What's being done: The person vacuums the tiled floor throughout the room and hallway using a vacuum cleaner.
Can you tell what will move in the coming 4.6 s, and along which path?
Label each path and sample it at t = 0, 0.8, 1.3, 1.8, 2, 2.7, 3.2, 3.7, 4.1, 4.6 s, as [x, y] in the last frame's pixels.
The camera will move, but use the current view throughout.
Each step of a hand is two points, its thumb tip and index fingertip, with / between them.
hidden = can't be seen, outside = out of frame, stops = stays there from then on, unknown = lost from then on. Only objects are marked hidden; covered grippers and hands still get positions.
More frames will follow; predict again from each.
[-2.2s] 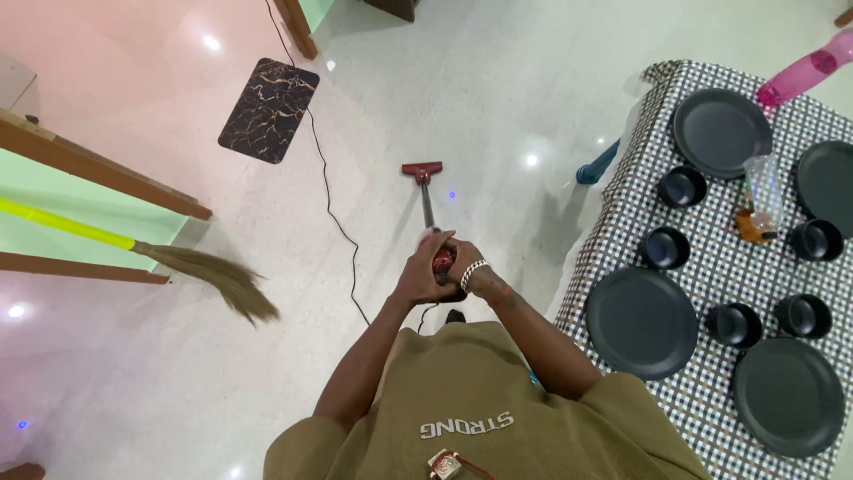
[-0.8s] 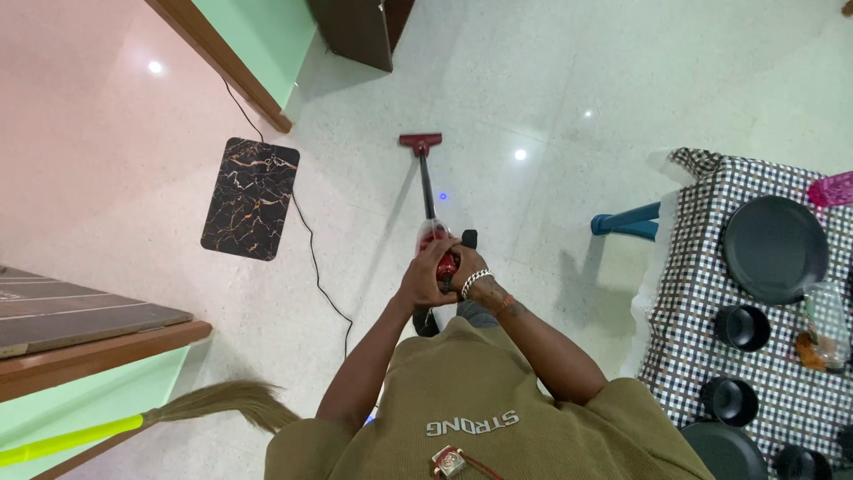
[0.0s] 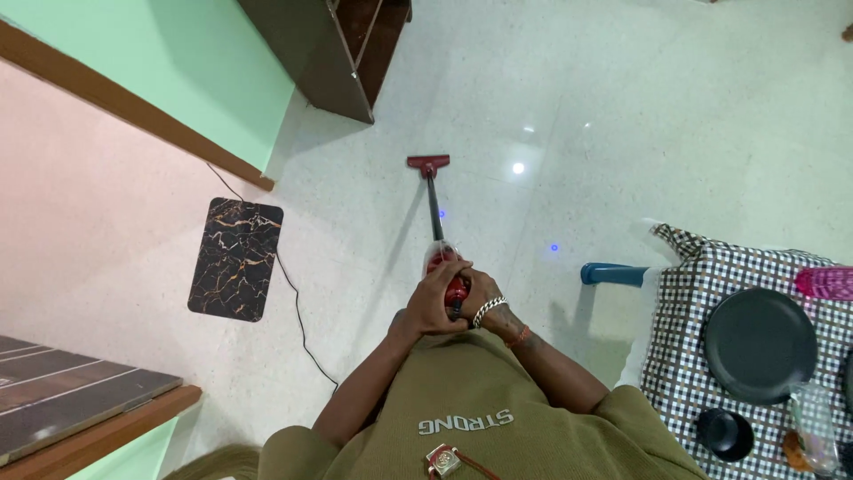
red stick vacuum cleaner: [440, 247] [422, 107] [431, 53] [471, 39] [488, 5] outside outside outside outside outside
left hand: [468, 322]/[468, 263] [435, 164]/[442, 110] [446, 100]/[457, 51] [476, 88]/[497, 43] [489, 52]/[499, 7] outside outside outside outside outside
right hand: [448, 304]/[456, 280] [425, 170]/[437, 150] [443, 107]/[452, 100] [468, 100]/[479, 88] [473, 68]/[483, 50] [537, 19]/[545, 6] outside outside outside outside

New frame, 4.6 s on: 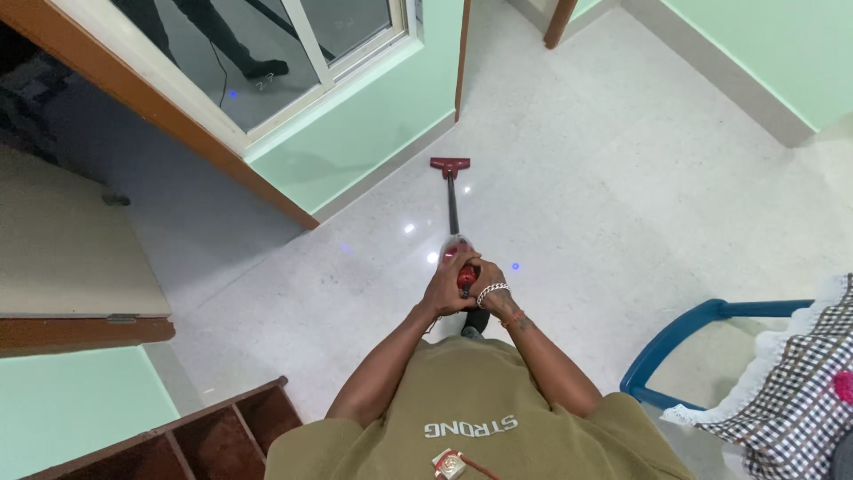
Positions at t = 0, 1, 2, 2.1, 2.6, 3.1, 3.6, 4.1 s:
red stick vacuum cleaner: [456, 240] [515, 181] [489, 118] [495, 109] [538, 80] [578, 48] [585, 28] outside
left hand: [479, 301]/[477, 255] [546, 233]/[551, 184] [504, 164]/[523, 116] [504, 156]/[522, 110] [552, 120]/[570, 79] [583, 86]/[601, 49] [585, 67]/[605, 29] [576, 17]/outside
right hand: [462, 290]/[463, 270] [530, 226]/[528, 206] [499, 170]/[502, 158] [501, 164]/[503, 149] [539, 127]/[542, 120] [568, 94]/[571, 86] [564, 85]/[573, 77] [558, 50]/[571, 42]

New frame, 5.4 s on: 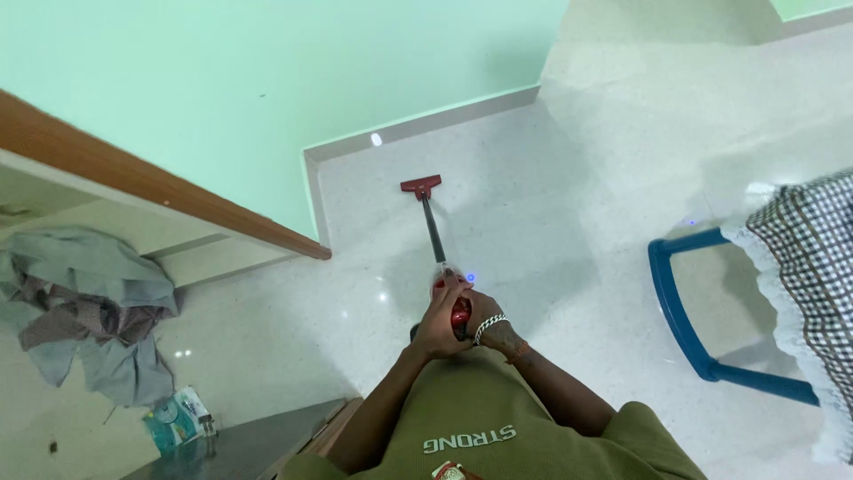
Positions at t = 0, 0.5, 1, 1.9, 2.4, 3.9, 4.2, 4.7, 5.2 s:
red stick vacuum cleaner: [443, 267] [490, 223] [503, 169] [572, 180] [617, 185] [605, 82] [621, 70] [689, 33] outside
left hand: [478, 341]/[470, 284] [503, 302]/[518, 249] [494, 242]/[520, 194] [570, 199]/[579, 208] [606, 204]/[616, 216] [621, 86]/[605, 115] [632, 76]/[629, 96] [701, 39]/[708, 53] outside/[720, 18]
right hand: [458, 319]/[459, 298] [492, 285]/[501, 264] [486, 235]/[501, 216] [561, 250]/[569, 218] [608, 252]/[618, 216] [596, 86]/[578, 100] [618, 83]/[597, 92] [685, 47]/[664, 60] [705, 6]/[688, 21]

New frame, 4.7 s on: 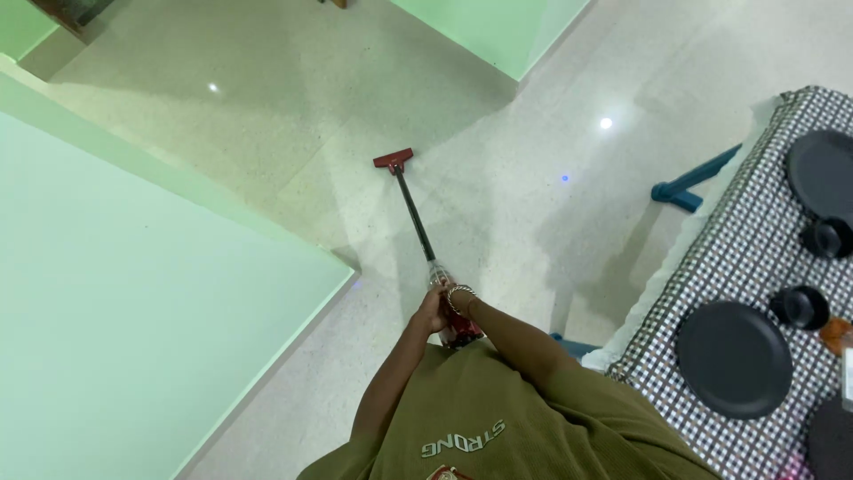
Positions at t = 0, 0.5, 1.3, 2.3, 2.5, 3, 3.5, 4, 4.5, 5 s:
red stick vacuum cleaner: [435, 268] [419, 213] [392, 113] [332, 103] [307, 114] [253, 128] [195, 124] [177, 130] [152, 143] [107, 166]
left hand: [447, 281]/[462, 281] [450, 215]/[453, 225] [422, 108]/[434, 118] [350, 73]/[360, 76] [329, 84]/[336, 84] [274, 105]/[282, 105] [209, 107]/[224, 105] [186, 111]/[210, 117] [159, 122]/[182, 124] [118, 147]/[145, 156]
right hand: [439, 281]/[430, 295] [432, 224]/[428, 239] [412, 132]/[412, 145] [360, 103]/[370, 109] [338, 109]/[349, 116] [275, 123]/[290, 131] [211, 123]/[230, 131] [199, 123]/[222, 128] [175, 136]/[203, 143] [115, 154]/[147, 161]

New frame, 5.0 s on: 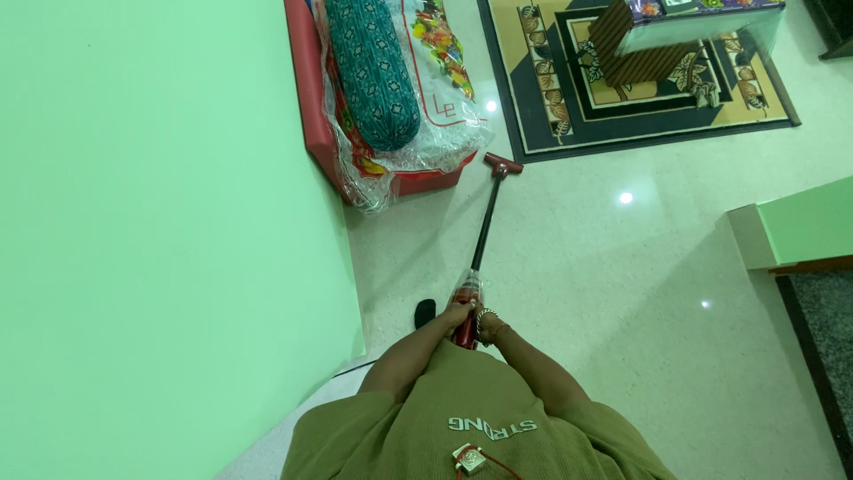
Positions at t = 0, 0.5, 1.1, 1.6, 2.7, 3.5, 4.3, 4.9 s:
red stick vacuum cleaner: [473, 275] [471, 267] [478, 336] [466, 412] outside [446, 388] [456, 389] outside
left hand: [479, 299]/[471, 306] [470, 290]/[467, 297] [491, 360]/[465, 351] [475, 446]/[464, 435] outside [454, 411]/[448, 415] [464, 420]/[472, 422] outside
right hand: [471, 292]/[459, 308] [465, 282]/[456, 300] [473, 359]/[456, 373] [451, 444]/[440, 457] outside [446, 412]/[437, 432] [455, 417]/[449, 422] outside

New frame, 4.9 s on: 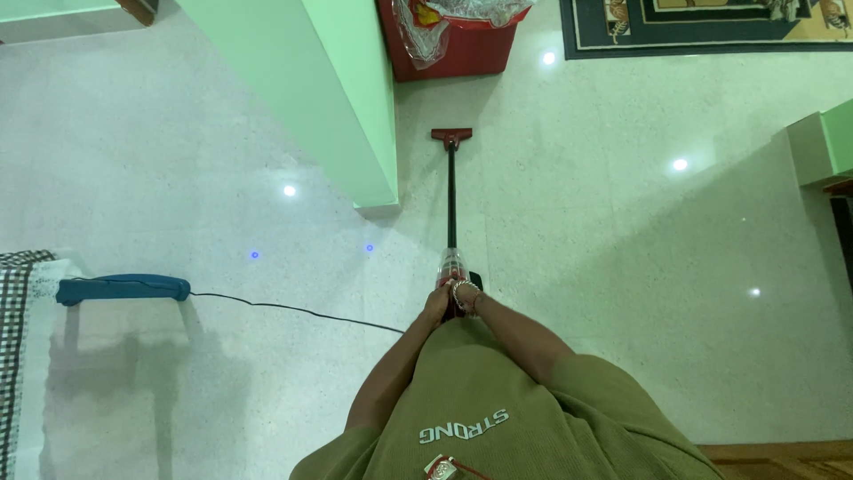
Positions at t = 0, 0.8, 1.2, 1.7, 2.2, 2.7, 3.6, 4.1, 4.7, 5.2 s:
red stick vacuum cleaner: [452, 253] [423, 300] [433, 237] [434, 163] [432, 138] [461, 213] [457, 278] [520, 197] [445, 272] [305, 414]
left hand: [452, 274]/[464, 285] [420, 325]/[426, 328] [432, 258]/[437, 257] [436, 168]/[447, 178] [434, 144]/[443, 152] [468, 221]/[461, 226] [451, 309]/[444, 290] [516, 219]/[510, 207] [427, 319]/[428, 299] [292, 471]/[289, 447]
right hand: [442, 278]/[434, 288] [418, 326]/[415, 333] [431, 251]/[420, 254] [430, 164]/[422, 188] [430, 144]/[411, 152] [456, 230]/[444, 226] [449, 294]/[439, 297] [512, 203]/[502, 201] [434, 295]/[407, 312] [300, 449]/[300, 449]

